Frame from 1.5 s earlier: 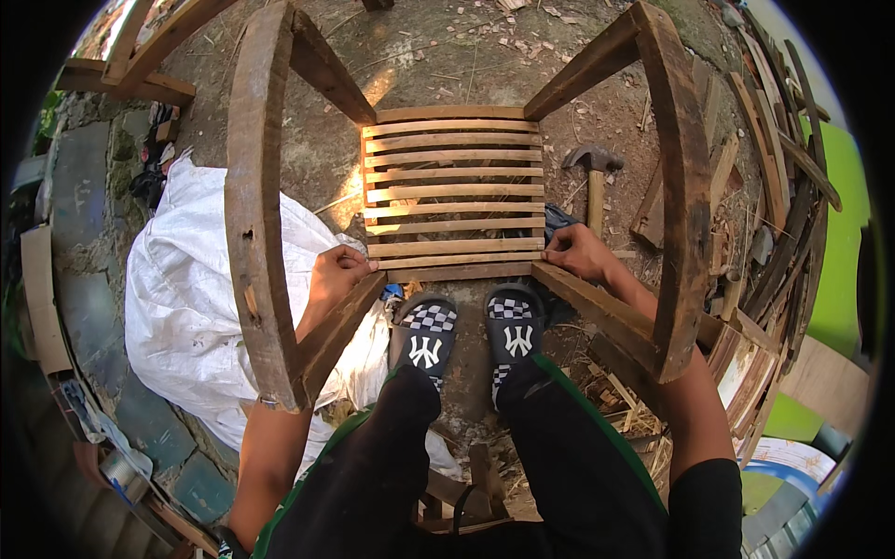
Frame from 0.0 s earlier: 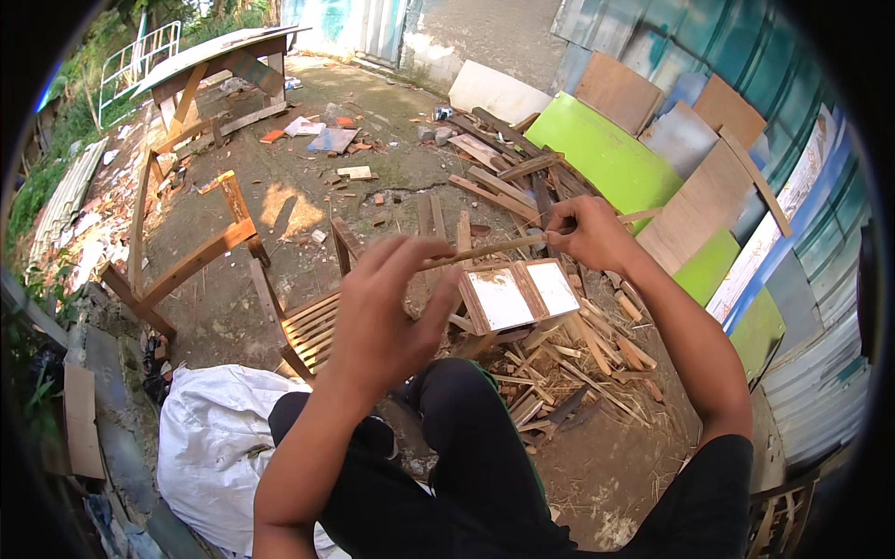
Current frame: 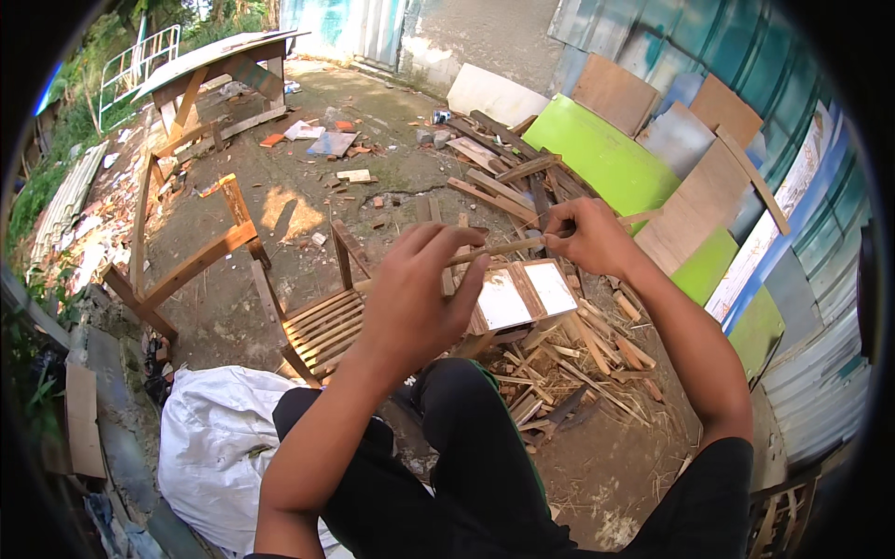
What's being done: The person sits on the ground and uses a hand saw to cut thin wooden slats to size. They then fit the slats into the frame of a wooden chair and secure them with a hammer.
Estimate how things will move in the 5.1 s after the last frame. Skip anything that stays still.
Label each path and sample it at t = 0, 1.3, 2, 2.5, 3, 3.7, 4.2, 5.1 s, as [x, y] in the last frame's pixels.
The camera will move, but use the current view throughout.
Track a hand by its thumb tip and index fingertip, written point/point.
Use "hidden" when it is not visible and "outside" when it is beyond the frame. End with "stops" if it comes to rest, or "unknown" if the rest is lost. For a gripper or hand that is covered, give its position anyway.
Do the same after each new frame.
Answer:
long thin wooden slat: [475, 253] [537, 286] [515, 274] [482, 304] [476, 287] [490, 299] [480, 309] [482, 308]
hand saw with wooden handle: hidden [567, 394] [567, 394] [552, 417] [571, 409] [685, 293] [556, 313] [546, 325]
left hand: [486, 264]/[476, 240] [588, 287]/[576, 282] [534, 273]/[524, 271] [514, 302]/[502, 302] [513, 287]/[502, 289] [535, 295]/[526, 295] [522, 308]/[513, 311] [522, 307]/[516, 307]
right hand: [550, 242]/[556, 239] [609, 286]/[612, 285] [659, 292]/[651, 293] [530, 443]/[518, 450] [556, 442]/[552, 440] [672, 353]/[674, 352] [555, 372]/[552, 378] [548, 382]/[554, 395]

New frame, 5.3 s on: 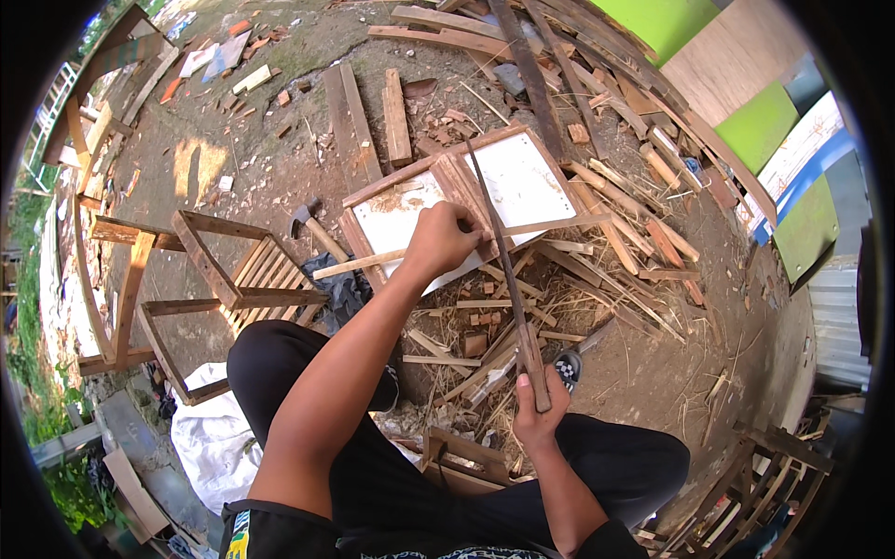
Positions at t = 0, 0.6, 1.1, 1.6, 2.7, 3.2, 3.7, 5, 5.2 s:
hand saw with wooden handle: [512, 286] [511, 289] [510, 278] [512, 287] [510, 282] [509, 273] [541, 288] [513, 292] [516, 306]
left hand: [481, 235]/[473, 235] [484, 239]/[474, 239] [488, 239]/[475, 241] [488, 239]/[476, 242] [489, 240]/[475, 243] [490, 237]/[476, 241] [496, 241]/[482, 244] [497, 251]/[483, 253] [498, 253]/[483, 257]
right hand: [521, 375]/[532, 391] [521, 377]/[528, 393] [521, 368]/[525, 379] [523, 374]/[527, 386] [520, 370]/[520, 376] [519, 361]/[520, 372] [552, 382]/[534, 393] [529, 384]/[514, 404] [532, 402]/[517, 421]

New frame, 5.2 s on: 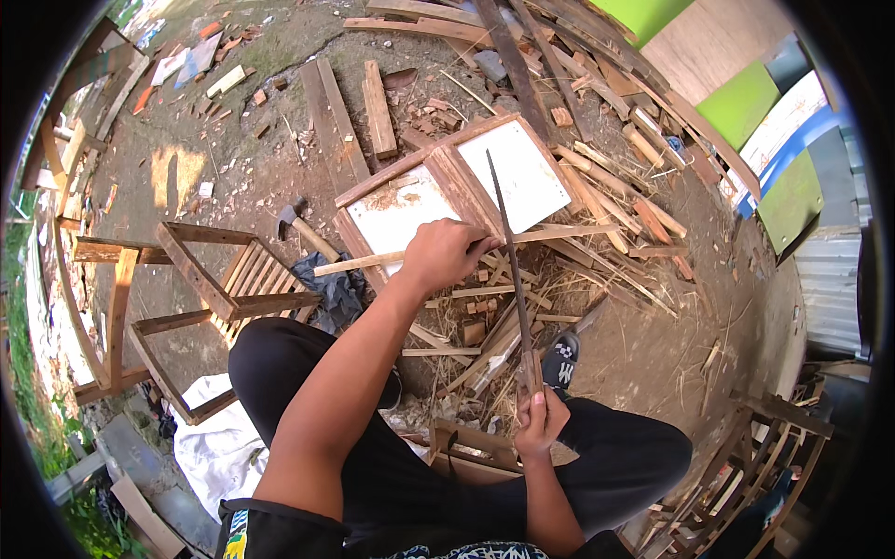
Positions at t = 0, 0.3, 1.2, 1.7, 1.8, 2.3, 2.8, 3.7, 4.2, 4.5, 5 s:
hand saw with wooden handle: [519, 293] [519, 298] [516, 270] [517, 299] [519, 300] [513, 275] [518, 311] [519, 312] [516, 269] [519, 335] [516, 275]
right hand: [541, 386]/[526, 406] [540, 391]/[526, 409] [532, 365]/[520, 377] [534, 393]/[520, 409] [534, 399]/[522, 412] [534, 368]/[519, 388] [537, 406]/[522, 424] [533, 409]/[521, 423] [534, 361]/[521, 379] [534, 434]/[521, 452] [533, 369]/[523, 386]

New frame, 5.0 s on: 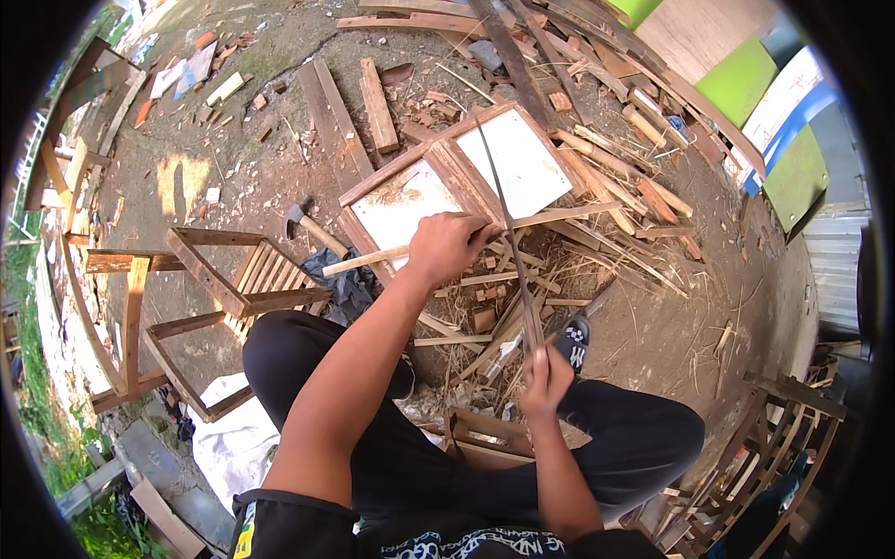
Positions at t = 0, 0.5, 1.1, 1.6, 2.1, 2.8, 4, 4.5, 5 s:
hand saw with wooden handle: [517, 259] [527, 263] [522, 275] [520, 264] [523, 292] [518, 258] [513, 250] [518, 303] [647, 259]
right hand: [540, 351]/[531, 369] [528, 358]/[536, 367] [528, 373]/[531, 374] [526, 368]/[526, 376] [526, 388]/[526, 394] [525, 356]/[528, 374] [519, 353]/[524, 368] [517, 383]/[518, 395] [648, 351]/[646, 351]

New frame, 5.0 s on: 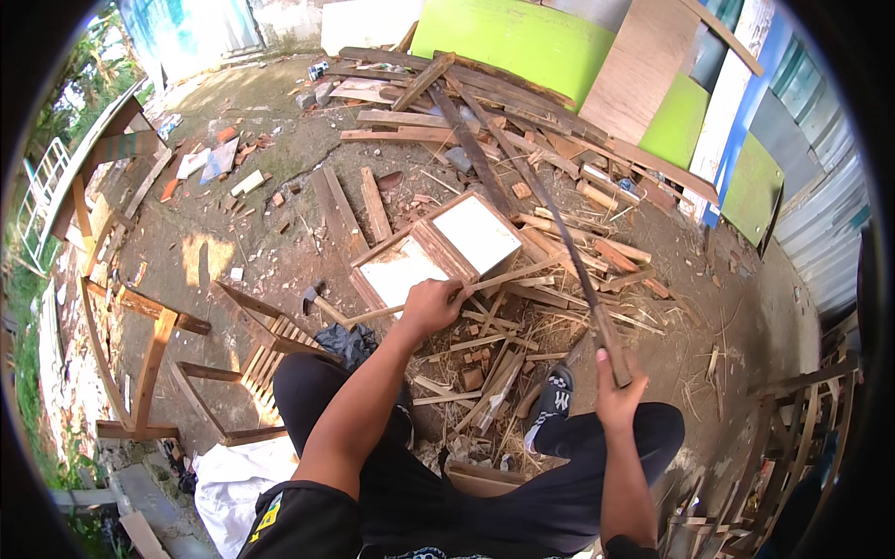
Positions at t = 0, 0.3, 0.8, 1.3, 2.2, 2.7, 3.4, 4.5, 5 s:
long thin wooden slat: [411, 305] [423, 295] [439, 326] [449, 324] [447, 322] [465, 323] [502, 300] [473, 258] [378, 270]
short wooden slat offcut: hidden hidden hidden hidden [586, 302] [605, 309] [613, 298] [596, 348] [596, 348]
hand saw with wooden handle: [585, 279] [651, 316] [552, 336] [509, 351] stops
left hand: [478, 292]/[463, 295] [505, 298]/[495, 289] [509, 332]/[501, 321] [523, 325]/[505, 324] [533, 307]/[515, 314] [542, 298]/[524, 308] [473, 232]/[482, 251] [411, 207]/[432, 216] [355, 245]/[365, 252]
right hand: [604, 352]/[606, 355] [628, 336]/[630, 345] [513, 357]/[532, 360] [577, 309]/[563, 307] [559, 309]/[558, 305] [587, 300]/[580, 300] [611, 295]/[604, 295] [549, 297]/[534, 299] [504, 402]/[504, 399]

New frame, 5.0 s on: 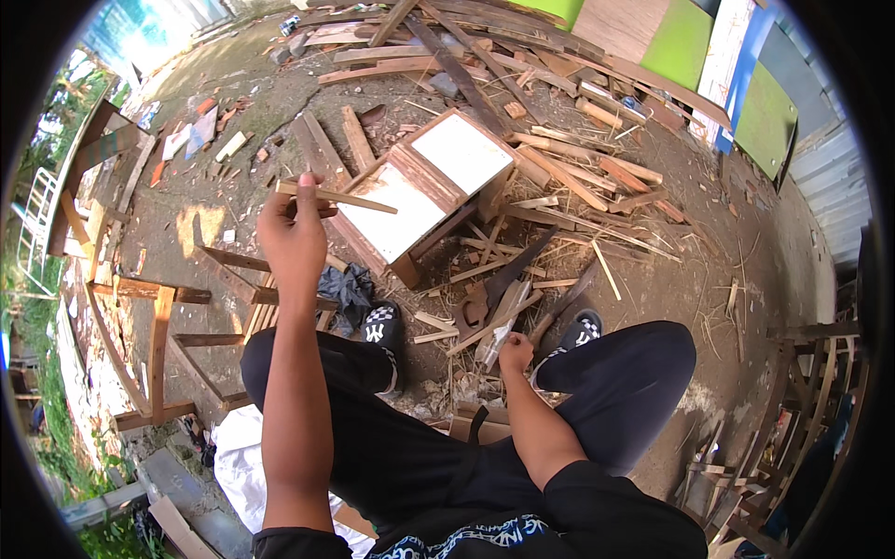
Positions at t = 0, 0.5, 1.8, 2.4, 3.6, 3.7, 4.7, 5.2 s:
long thin wooden slat: [338, 197] [405, 179] [367, 223] [357, 231] [355, 231] [354, 233] [373, 223] [368, 221]
machete knife: [562, 305] [576, 297] [396, 233] [373, 234] [425, 252] [418, 254] [391, 229] [425, 240]
left hand: [308, 173]/[324, 180] [378, 154]/[383, 167] [339, 204]/[342, 224] [329, 223]/[339, 232] [313, 218]/[330, 229] [311, 219]/[328, 230] [360, 230]/[367, 223] [351, 217]/[358, 213]
right hand: [514, 334]/[514, 331] [540, 325]/[560, 324] [442, 316]/[435, 282] [430, 319]/[423, 289] [450, 319]/[449, 290] [451, 319]/[450, 292] [443, 322]/[437, 286] [448, 317]/[445, 290]

